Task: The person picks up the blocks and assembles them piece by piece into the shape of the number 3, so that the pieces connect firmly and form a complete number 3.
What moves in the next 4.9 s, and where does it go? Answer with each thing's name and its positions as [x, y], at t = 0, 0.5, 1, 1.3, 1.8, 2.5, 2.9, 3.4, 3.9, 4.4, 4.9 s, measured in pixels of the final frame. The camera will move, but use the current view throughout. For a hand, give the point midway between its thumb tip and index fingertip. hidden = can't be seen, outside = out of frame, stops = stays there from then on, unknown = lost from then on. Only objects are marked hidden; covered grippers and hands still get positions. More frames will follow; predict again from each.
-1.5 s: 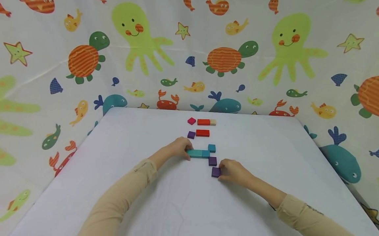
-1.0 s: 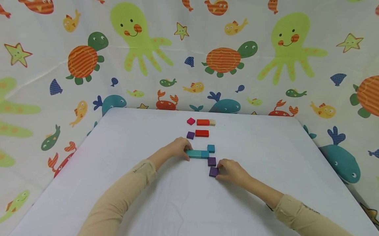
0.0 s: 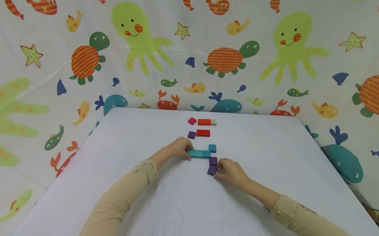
left hand: [190, 155] [190, 155] [190, 155] [190, 155] [190, 156] [190, 156] [190, 155] [188, 142] [186, 134] [185, 132] [188, 134]
right hand: [213, 174] [212, 175] [213, 175] [213, 175] [214, 174] [215, 163] [213, 149] [210, 140] [210, 135] [206, 133] [203, 133]

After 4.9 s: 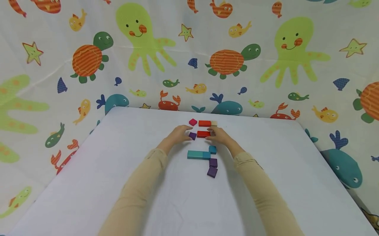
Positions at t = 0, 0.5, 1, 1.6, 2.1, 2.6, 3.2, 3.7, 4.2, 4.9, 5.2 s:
purple square block: [192, 136] [193, 136] [193, 136] [193, 136] [190, 137] [191, 137] [189, 147] [189, 154] [187, 162] [183, 171] [183, 171]
red rectangular block: [204, 134] [203, 134] [204, 134] [204, 135] [204, 133] [205, 136] [205, 146] [208, 152] [205, 157] [199, 168] [198, 172]
left hand: [189, 134] [191, 136] [190, 136] [190, 137] [188, 139] [189, 139] [187, 148] [187, 157] [184, 165] [180, 173] [180, 173]
right hand: [203, 134] [204, 135] [203, 135] [203, 136] [203, 135] [205, 139] [204, 148] [207, 155] [205, 162] [200, 171] [198, 175]

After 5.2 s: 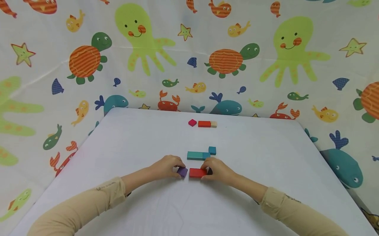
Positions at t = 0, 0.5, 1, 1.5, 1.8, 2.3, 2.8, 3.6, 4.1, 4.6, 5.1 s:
left hand: [180, 174] [180, 176] [181, 177] [182, 177] [182, 177] [183, 176] [183, 176] [183, 175] [187, 161] [188, 150] [188, 155]
right hand: [198, 176] [198, 181] [197, 182] [198, 182] [198, 181] [199, 181] [199, 181] [198, 179] [203, 163] [205, 149] [207, 140]

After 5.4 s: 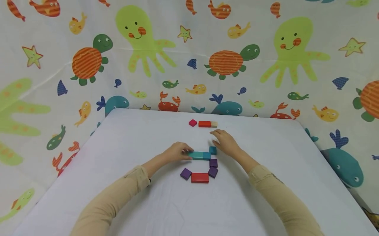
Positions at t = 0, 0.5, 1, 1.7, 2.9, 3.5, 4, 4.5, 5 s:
natural wood square block: [214, 124] [214, 124] [214, 124] [214, 124] [217, 127] [215, 132] [211, 137] [210, 142] [211, 143]
right hand: [208, 138] [210, 133] [209, 126] [211, 123] [215, 126] [214, 132] [210, 138] [209, 142] [209, 143]

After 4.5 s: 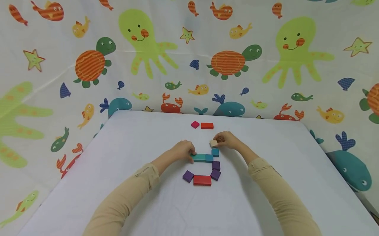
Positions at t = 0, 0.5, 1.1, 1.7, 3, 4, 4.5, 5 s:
left hand: [191, 159] [192, 159] [192, 159] [191, 159] [192, 159] [195, 157] [193, 144] [189, 127]
right hand: [212, 143] [212, 144] [212, 144] [211, 141] [212, 140] [213, 131] [212, 128] [210, 125]

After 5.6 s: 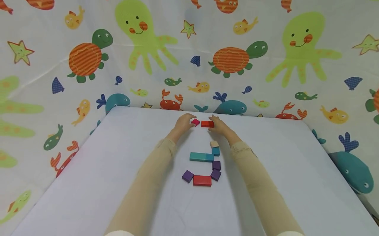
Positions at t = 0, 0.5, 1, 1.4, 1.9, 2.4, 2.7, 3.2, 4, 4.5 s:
pink square block: [195, 122] [196, 122] [197, 124] [196, 125] [192, 130] [186, 133] [185, 137] [186, 139] stops
orange-red rectangular block: [207, 124] [207, 124] [208, 126] [208, 129] [206, 131] [204, 135] [203, 136] [201, 139] stops
left hand: [192, 122] [194, 121] [195, 125] [195, 126] [191, 131] [185, 134] [185, 138] [185, 140] stops
right hand: [205, 123] [206, 125] [207, 126] [208, 129] [206, 131] [203, 136] [202, 136] [200, 138] stops

